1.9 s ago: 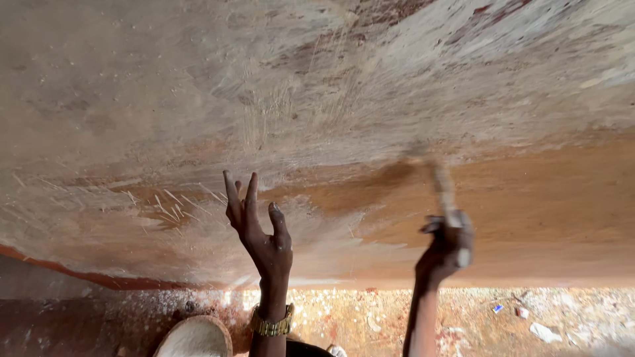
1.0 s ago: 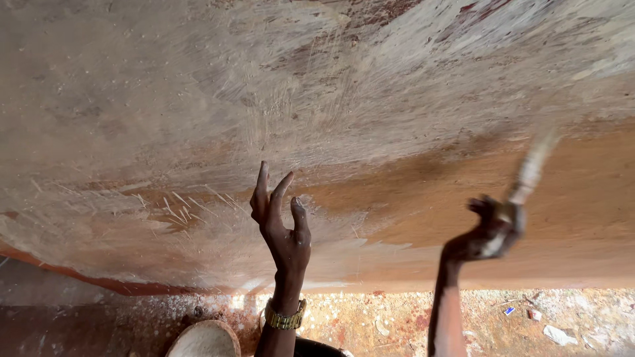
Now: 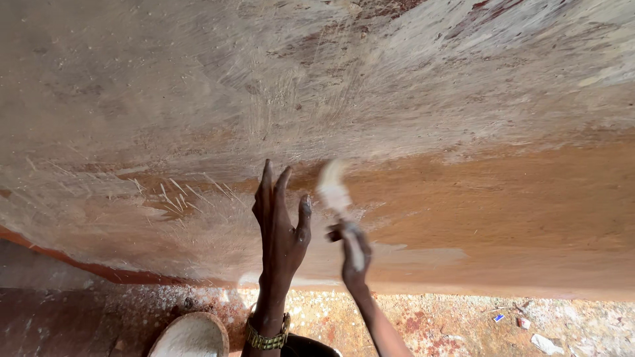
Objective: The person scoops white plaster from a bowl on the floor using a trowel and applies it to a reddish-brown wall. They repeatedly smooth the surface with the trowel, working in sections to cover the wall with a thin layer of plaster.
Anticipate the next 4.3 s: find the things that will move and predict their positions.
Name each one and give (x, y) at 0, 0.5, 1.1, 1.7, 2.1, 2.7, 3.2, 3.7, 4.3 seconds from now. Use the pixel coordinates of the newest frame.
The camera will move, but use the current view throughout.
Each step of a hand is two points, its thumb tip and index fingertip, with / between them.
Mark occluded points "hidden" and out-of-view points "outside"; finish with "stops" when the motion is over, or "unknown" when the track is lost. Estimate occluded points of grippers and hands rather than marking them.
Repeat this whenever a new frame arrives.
plaster-coated paintbrush: (338, 201) (507, 198) (334, 208) (331, 200) (545, 201) (471, 202) (322, 254) (475, 201) (524, 214)
left hand: (307, 199)/(290, 170) (317, 206)/(313, 183) (318, 199)/(311, 176) (316, 201)/(301, 173) (297, 199)/(297, 173) (316, 199)/(307, 171) (320, 206)/(307, 177) (305, 207)/(294, 180) (301, 209)/(292, 181)
right hand: (350, 238)/(343, 225) (510, 243)/(507, 217) (362, 234)/(355, 219) (360, 233)/(350, 217) (532, 233)/(540, 214) (476, 245)/(470, 223) (321, 244)/(312, 236) (466, 240)/(461, 219) (522, 253)/(520, 232)

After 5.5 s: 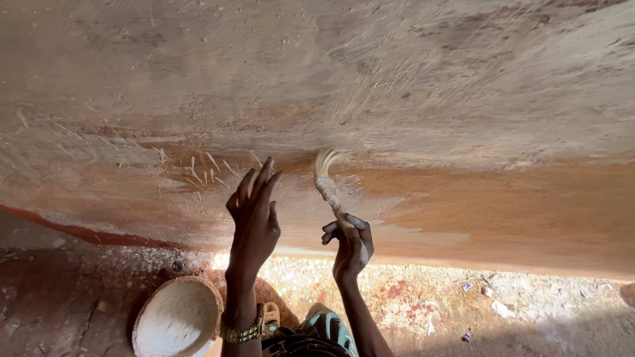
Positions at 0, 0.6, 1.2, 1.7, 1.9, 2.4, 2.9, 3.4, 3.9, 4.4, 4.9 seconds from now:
plaster-coated paintbrush: (329, 194) (435, 195) (504, 222) (375, 195) (499, 226) (336, 204) (410, 189) (536, 232) (351, 191) (394, 186) (524, 219)
left hand: (273, 205)/(281, 173) (289, 209)/(296, 173) (285, 212)/(288, 178) (271, 194)/(268, 154) (278, 194)/(266, 151) (268, 189)/(241, 147) (279, 192)/(261, 152) (256, 189)/(242, 153) (239, 188)/(229, 161) (254, 189)/(249, 163) (241, 191)/(238, 167)
right hand: (361, 228)/(352, 218) (445, 236)/(441, 216) (494, 258)/(493, 237) (400, 241)/(390, 225) (491, 261)/(492, 242) (375, 244)/(361, 227) (414, 235)/(410, 218) (509, 254)/(517, 235) (377, 224)/(365, 212) (396, 221)/(393, 209) (507, 244)/(510, 226)

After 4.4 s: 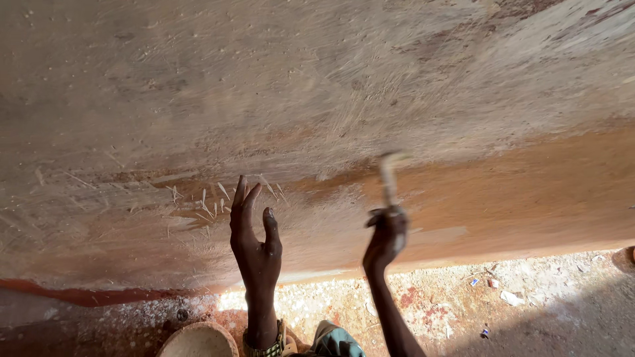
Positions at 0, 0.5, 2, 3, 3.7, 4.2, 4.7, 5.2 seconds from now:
plaster-coated paintbrush: (389, 189) (509, 199) (506, 215) (308, 215) (302, 267) (425, 196) (473, 200) (373, 204)
left hand: (268, 209)/(259, 186) (255, 214)/(247, 193) (297, 218)/(288, 188) (281, 217)/(270, 187) (293, 217)/(292, 190) (277, 215)/(278, 191) (267, 217)/(266, 195) (271, 214)/(268, 194)
right hand: (397, 222)/(393, 211) (500, 224)/(499, 208) (503, 238)/(500, 219) (339, 235)/(328, 229) (309, 259)/(298, 251) (415, 231)/(414, 218) (450, 226)/(464, 213) (378, 241)/(381, 221)

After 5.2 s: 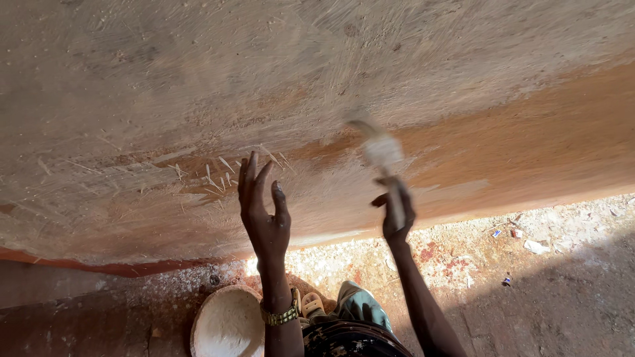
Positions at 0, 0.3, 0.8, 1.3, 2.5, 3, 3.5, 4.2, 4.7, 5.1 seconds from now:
plaster-coated paintbrush: (385, 163) (432, 150) (398, 172) (481, 162) (314, 192) (407, 153) (487, 142) (398, 149) (309, 183) (472, 143)
left hand: (276, 182)/(271, 161) (268, 184)/(262, 166) (271, 183)/(266, 165) (295, 176)/(287, 159) (284, 177)/(277, 157) (286, 174)/(275, 152) (274, 177)/(264, 154) (279, 171)/(268, 150) (269, 175)/(258, 152) (260, 171)/(251, 148)
right hand: (392, 200)/(394, 180) (442, 183)/(432, 168) (416, 203)/(401, 197) (473, 193)/(462, 185) (340, 219)/(337, 212) (400, 191)/(403, 185) (464, 175)/(468, 167) (407, 185)/(406, 176) (332, 210)/(323, 201) (459, 193)/(457, 172)

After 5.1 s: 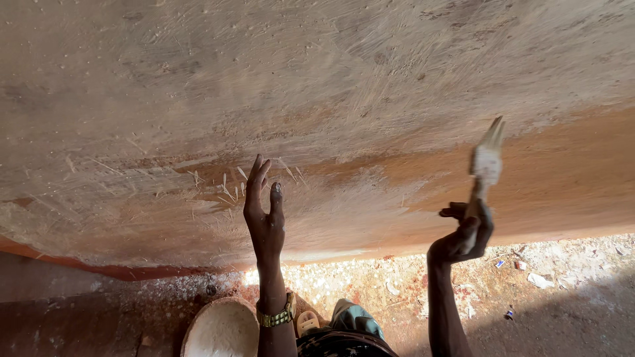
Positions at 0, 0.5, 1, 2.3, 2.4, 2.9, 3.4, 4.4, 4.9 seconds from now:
plaster-coated paintbrush: (484, 173) (303, 214) (385, 174) (478, 143) (511, 140) (381, 161) (313, 207) (357, 186) (354, 190)
left hand: (277, 185)/(269, 162) (277, 188)/(261, 160) (275, 191)/(260, 165) (285, 193)/(265, 166) (288, 193)/(267, 165) (291, 194)/(273, 162) (285, 192)/(272, 164) (290, 191)/(283, 167) (297, 191)/(290, 169)
right hand: (470, 221)/(468, 200) (329, 233)/(320, 226) (392, 213)/(385, 200) (483, 191)/(478, 171) (489, 194)/(493, 173) (405, 194)/(394, 184) (330, 230)/(322, 223) (376, 221)/(369, 211) (362, 223)/(368, 206)

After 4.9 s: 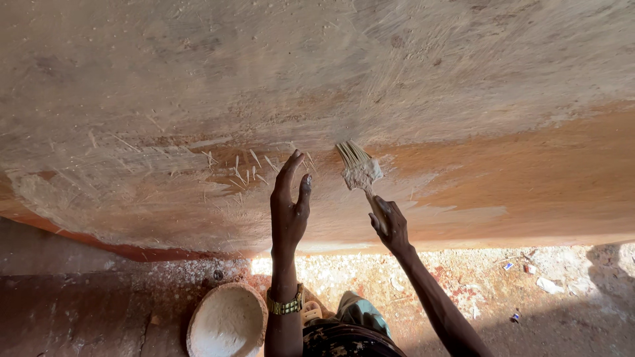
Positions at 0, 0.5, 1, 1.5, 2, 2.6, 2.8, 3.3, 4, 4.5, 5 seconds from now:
plaster-coated paintbrush: (364, 181) (366, 173) (380, 158) (352, 186) (350, 175) (369, 163) (347, 171) (402, 159) (391, 161) (425, 163) (377, 164)
left hand: (307, 176)/(301, 155) (315, 182)/(309, 160) (318, 187)/(313, 167) (306, 185)/(300, 165) (301, 182)/(298, 163) (290, 179)/(284, 158) (293, 177)/(288, 156) (302, 178)/(300, 158) (309, 176)/(309, 157) (307, 177)/(306, 158) (284, 181)/(289, 161)
right hand: (370, 214)/(377, 197) (374, 210)/(380, 194) (389, 195)/(397, 184) (368, 218)/(371, 205) (367, 207)/(369, 192) (367, 203)/(374, 189) (359, 207)/(363, 194) (392, 204)/(399, 191) (391, 198)/(397, 185) (415, 207)/(422, 192) (403, 195)/(397, 182)

